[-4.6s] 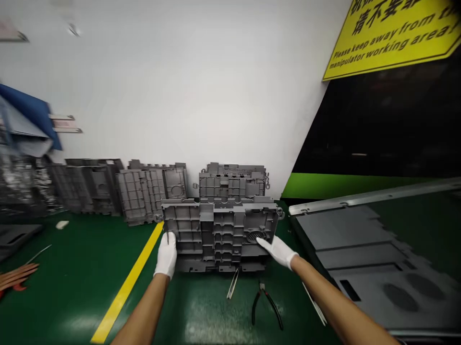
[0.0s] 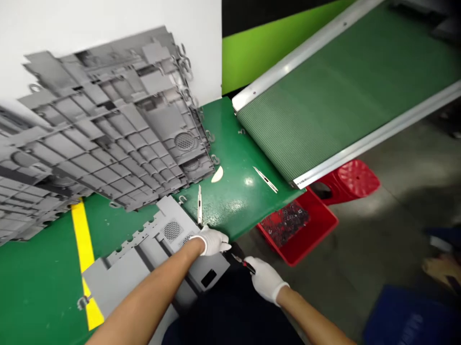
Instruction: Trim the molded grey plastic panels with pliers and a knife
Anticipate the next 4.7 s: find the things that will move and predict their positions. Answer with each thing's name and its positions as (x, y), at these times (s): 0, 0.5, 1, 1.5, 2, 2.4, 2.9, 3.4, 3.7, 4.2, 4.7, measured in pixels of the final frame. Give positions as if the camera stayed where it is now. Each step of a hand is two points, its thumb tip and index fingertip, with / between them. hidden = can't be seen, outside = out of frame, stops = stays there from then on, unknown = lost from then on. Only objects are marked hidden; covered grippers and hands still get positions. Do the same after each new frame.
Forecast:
grey molded plastic panel: (153, 275) (166, 265) (168, 262) (168, 263) (166, 265) (166, 265) (169, 258) (165, 269) (156, 280) (160, 274) (162, 273)
black and red cutting pliers: (244, 264) (237, 264) (235, 263) (235, 259) (234, 259) (237, 254) (243, 251) (234, 244) (220, 237) (197, 216) (196, 215)
left hand: (231, 247)/(221, 251) (233, 246)/(225, 249) (234, 246)/(224, 249) (233, 245)/(224, 247) (233, 246)/(225, 248) (232, 240)/(223, 243) (213, 189)/(207, 192) (171, 208)/(164, 208) (158, 212)/(161, 221) (189, 201)/(190, 203) (197, 201)/(193, 208)
right hand: (256, 276)/(246, 271) (249, 275)/(238, 265) (238, 267)/(241, 267) (241, 264)/(244, 266) (240, 264)/(240, 265) (243, 261)/(245, 262) (245, 257)/(246, 259) (232, 246)/(234, 252) (216, 238)/(223, 246) (193, 219)/(204, 227) (192, 217)/(204, 226)

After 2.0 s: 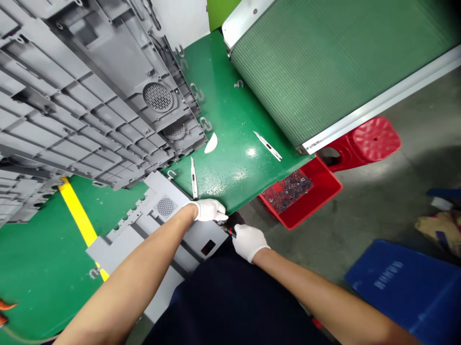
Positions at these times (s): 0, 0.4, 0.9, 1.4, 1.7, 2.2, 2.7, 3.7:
grey molded plastic panel: (153, 245) (152, 246) (156, 239) (152, 250) (148, 258) (147, 256) (149, 253) (152, 255)
black and red cutting pliers: (230, 231) (234, 226) (240, 223) (229, 217) (214, 212) (188, 192) (187, 191) (185, 188)
left hand: (227, 219)/(220, 222) (227, 214)/(218, 217) (201, 161)/(195, 165) (155, 185)/(148, 186) (143, 191)/(149, 199) (175, 176)/(178, 178) (184, 176)/(182, 184) (185, 174)/(182, 182)
right hand: (236, 235)/(237, 235) (239, 232)/(242, 232) (241, 228)/(243, 230) (227, 220)/(230, 225) (209, 213)/(217, 220) (182, 195)/(197, 202) (180, 194)/(197, 201) (179, 189)/(196, 196)

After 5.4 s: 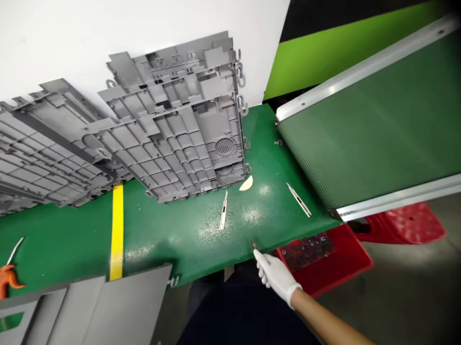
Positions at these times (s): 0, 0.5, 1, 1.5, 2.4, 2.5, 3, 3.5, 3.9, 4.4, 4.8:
grey molded plastic panel: hidden hidden hidden (175, 292) (181, 289) (181, 289) (177, 291) (193, 279) (193, 279) (170, 285) (168, 286)
black and red cutting pliers: (257, 252) (239, 242) (247, 259) (235, 260) (232, 257) (233, 256) (231, 255) (241, 256) (230, 247) (217, 235) (206, 227)
right hand: (257, 250)/(259, 267) (239, 243)/(243, 259) (246, 260)/(252, 272) (233, 263)/(241, 269) (231, 261)/(241, 267) (231, 260)/(242, 265) (229, 259)/(240, 264) (240, 257)/(244, 269) (250, 259)/(249, 274) unknown

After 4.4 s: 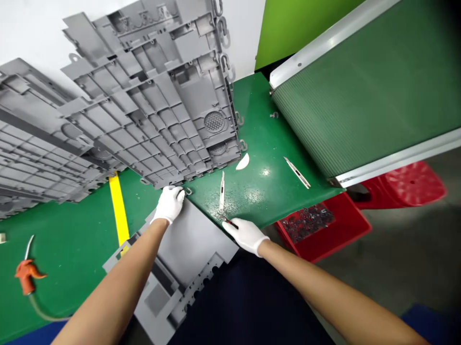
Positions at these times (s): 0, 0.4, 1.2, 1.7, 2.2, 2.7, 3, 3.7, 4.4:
grey molded plastic panel: (171, 264) (170, 264) (169, 262) (163, 265) (156, 268) (157, 270) (161, 269) (166, 272) (169, 261)
black and red cutting pliers: (216, 216) (206, 209) (205, 213) (203, 213) (201, 212) (203, 213) (203, 211) (210, 208) (244, 193)
left hand: (184, 191)/(183, 189) (194, 193)/(195, 198) (194, 192)/(193, 201) (189, 194)/(191, 202) (186, 194)/(188, 202) (188, 197)/(190, 194) (191, 196)/(193, 196) (208, 194)/(200, 198) (200, 190)/(199, 193)

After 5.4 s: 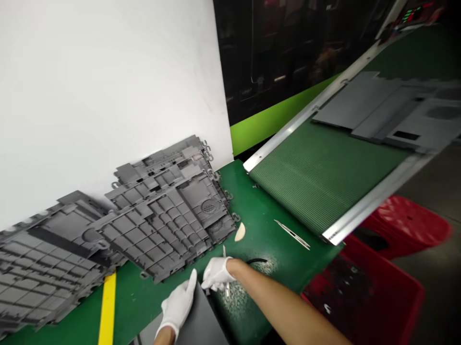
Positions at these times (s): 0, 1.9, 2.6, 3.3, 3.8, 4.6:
grey molded plastic panel: (189, 326) outside outside outside outside outside
slim silver utility knife: (226, 273) (210, 302) (189, 308) outside outside outside
left hand: (192, 276)/(195, 287) outside outside outside outside outside
right hand: (196, 293)/(206, 290) (191, 310)/(197, 314) (147, 323)/(172, 314) outside outside outside/(72, 340)

